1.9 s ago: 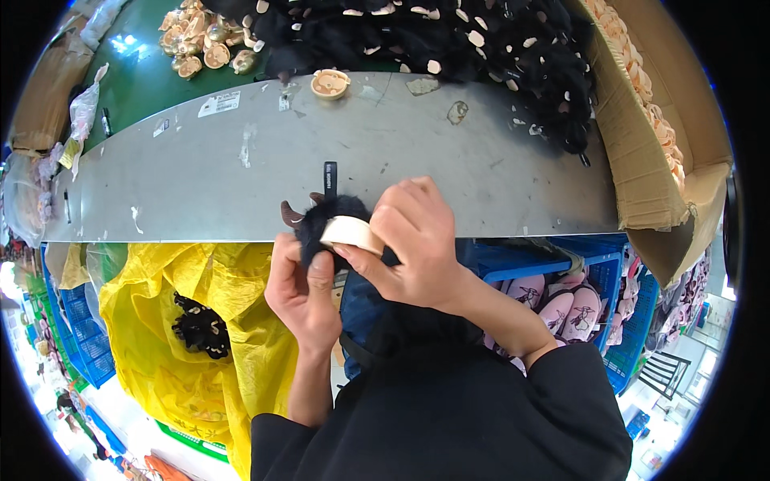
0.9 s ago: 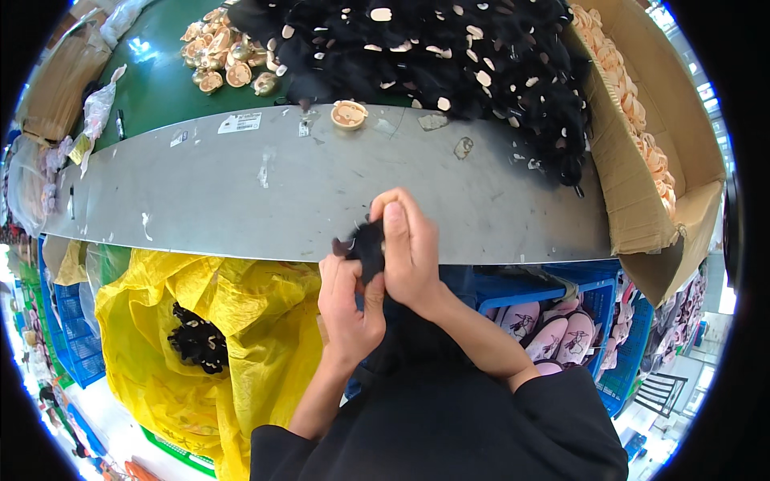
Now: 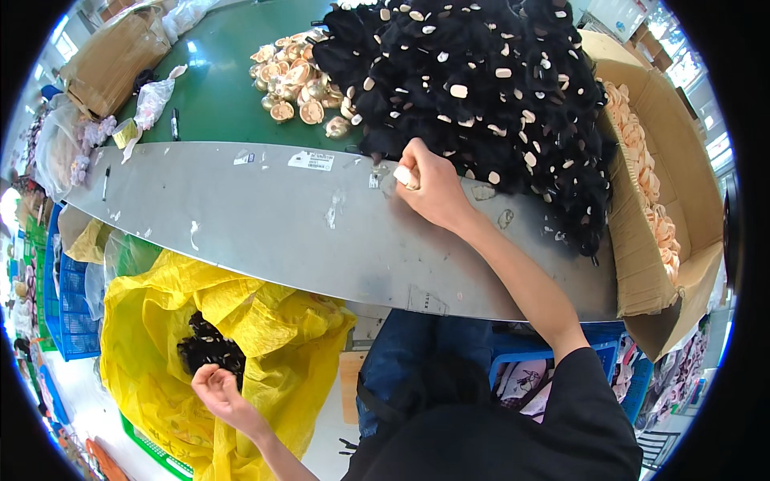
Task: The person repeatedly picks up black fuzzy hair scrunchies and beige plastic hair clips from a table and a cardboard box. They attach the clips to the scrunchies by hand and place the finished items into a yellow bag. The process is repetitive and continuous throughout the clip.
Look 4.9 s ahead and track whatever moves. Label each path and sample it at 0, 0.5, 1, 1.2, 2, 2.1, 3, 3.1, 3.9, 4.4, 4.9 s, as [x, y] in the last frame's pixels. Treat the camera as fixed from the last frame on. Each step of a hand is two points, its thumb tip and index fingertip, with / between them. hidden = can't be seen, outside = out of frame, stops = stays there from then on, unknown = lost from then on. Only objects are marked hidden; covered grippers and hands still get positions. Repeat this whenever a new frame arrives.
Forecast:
gold and beige domed plastic piece: [407, 177] hidden hidden hidden hidden hidden [466, 314] [464, 315] [458, 318] [452, 328] [476, 317]
black horned plush toy: [383, 141] [388, 137] [368, 140] [393, 229] [404, 298] [409, 310] [405, 328] [407, 331] [400, 341] [403, 356] [372, 340]
left hand: [225, 378]/[211, 370] [304, 339]/[294, 331] [326, 327]/[313, 311] [357, 302]/[322, 257] [369, 297]/[370, 256] [380, 306]/[384, 263] [375, 311]/[378, 278] [373, 318]/[386, 280] [366, 330]/[385, 296] [387, 356]/[389, 308] [392, 335]/[374, 305]
right hand: [400, 180]/[408, 165] [396, 125]/[411, 137] [401, 144]/[402, 143] [432, 210]/[418, 207] [436, 290]/[432, 295] [433, 289]/[428, 293] [432, 307]/[435, 317] [430, 309]/[432, 318] [425, 316]/[426, 314] [421, 325]/[427, 319] [455, 308]/[450, 294]

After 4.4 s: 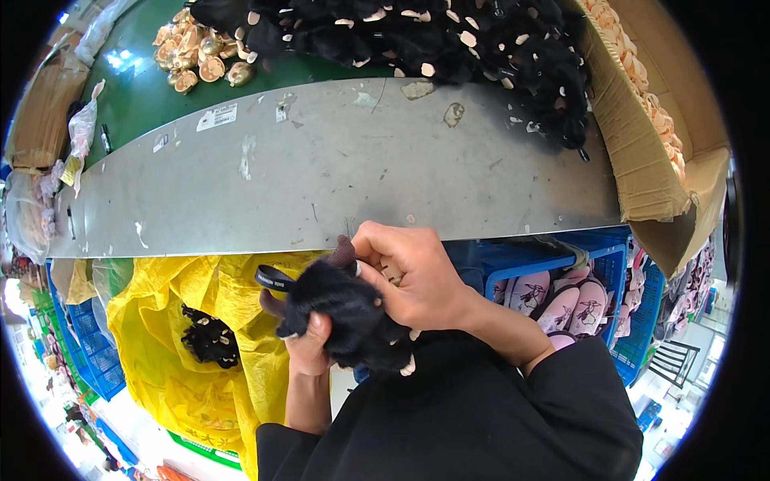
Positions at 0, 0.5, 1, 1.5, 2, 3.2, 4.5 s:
gold and beige domed plastic piece: [390, 271] [415, 253] [382, 272] [382, 269] [410, 284] [385, 286] [402, 242]
black horned plush toy: [340, 313] [306, 298] [303, 291] [317, 297] [320, 298] [330, 310] [383, 295]
left hand: [314, 319]/[326, 254] [325, 288]/[303, 255] [316, 273]/[301, 245] [319, 281]/[307, 247] [320, 284]/[305, 247] [325, 295]/[315, 259] [362, 307]/[373, 258]
right hand: [353, 271]/[358, 262] [387, 245]/[380, 226] [376, 285]/[355, 267] [358, 289]/[346, 241] [383, 289]/[363, 276] [357, 298]/[359, 271] [372, 259]/[375, 235]

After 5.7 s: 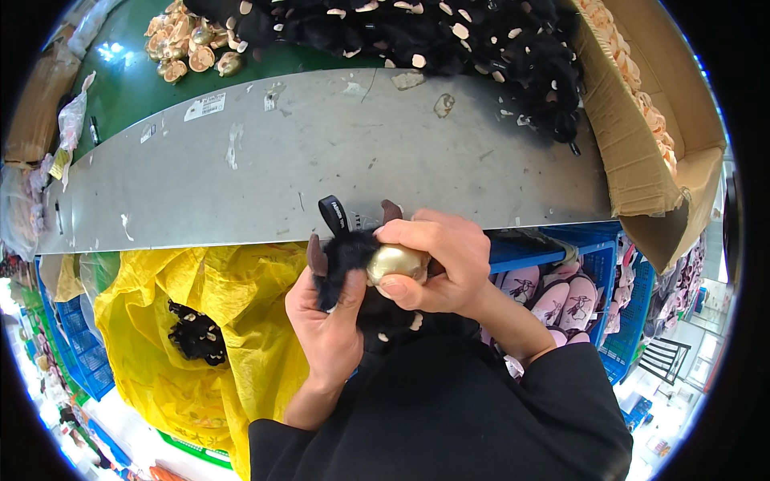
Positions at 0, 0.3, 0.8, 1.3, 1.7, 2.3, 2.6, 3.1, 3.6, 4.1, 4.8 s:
gold and beige domed plastic piece: [396, 265] [385, 251] [390, 280] [387, 305] [383, 330] hidden hidden hidden hidden hidden hidden
black horned plush toy: [359, 277] [353, 266] [352, 283] [376, 318] [373, 308] [370, 297] [341, 313] [377, 246] [368, 246] [340, 239] [341, 233]
left hand: [358, 270]/[355, 251] [364, 271]/[335, 284] [368, 301]/[348, 282] [378, 326]/[355, 306] [373, 326]/[344, 312] [373, 301]/[341, 296] [362, 311]/[323, 288] [404, 284]/[347, 199] [355, 254]/[332, 223] [331, 256]/[318, 219] [332, 251]/[317, 219]
right hand: [373, 279]/[383, 226] [355, 260]/[370, 206] [393, 300]/[360, 242] [394, 364]/[372, 306] [380, 362]/[384, 314] [358, 316]/[408, 292] [354, 329]/[377, 305] [418, 271]/[411, 272] [643, 78]/[643, 73] [598, 79]/[596, 62] [578, 63]/[581, 61]

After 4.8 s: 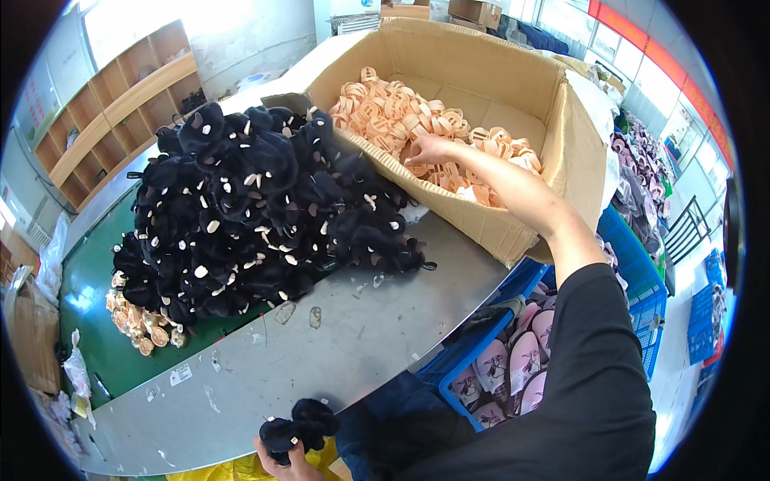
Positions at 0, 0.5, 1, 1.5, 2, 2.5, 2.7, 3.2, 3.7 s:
black horned plush toy: [297, 428] [294, 433] [299, 423] [330, 461] [311, 458] [281, 449] [281, 437] [284, 424] [298, 416]
beige slotted plastic cap: hidden hidden [298, 298] [287, 449] [302, 450] [293, 453] [289, 440] [297, 428] hidden
left hand: [296, 441]/[279, 426] [294, 446]/[276, 429] [296, 434]/[275, 415] [317, 454]/[296, 430] [324, 444]/[300, 432] [292, 446]/[262, 438] [277, 441]/[272, 436] [297, 433]/[290, 439] [318, 428]/[312, 436]
right hand: [409, 165]/[413, 158] [411, 172]/[418, 166] [305, 284]/[278, 260] [289, 441]/[261, 435] [280, 443]/[281, 438] [260, 440]/[287, 432] [283, 451]/[297, 428] [286, 427]/[300, 415] [282, 384]/[288, 384]

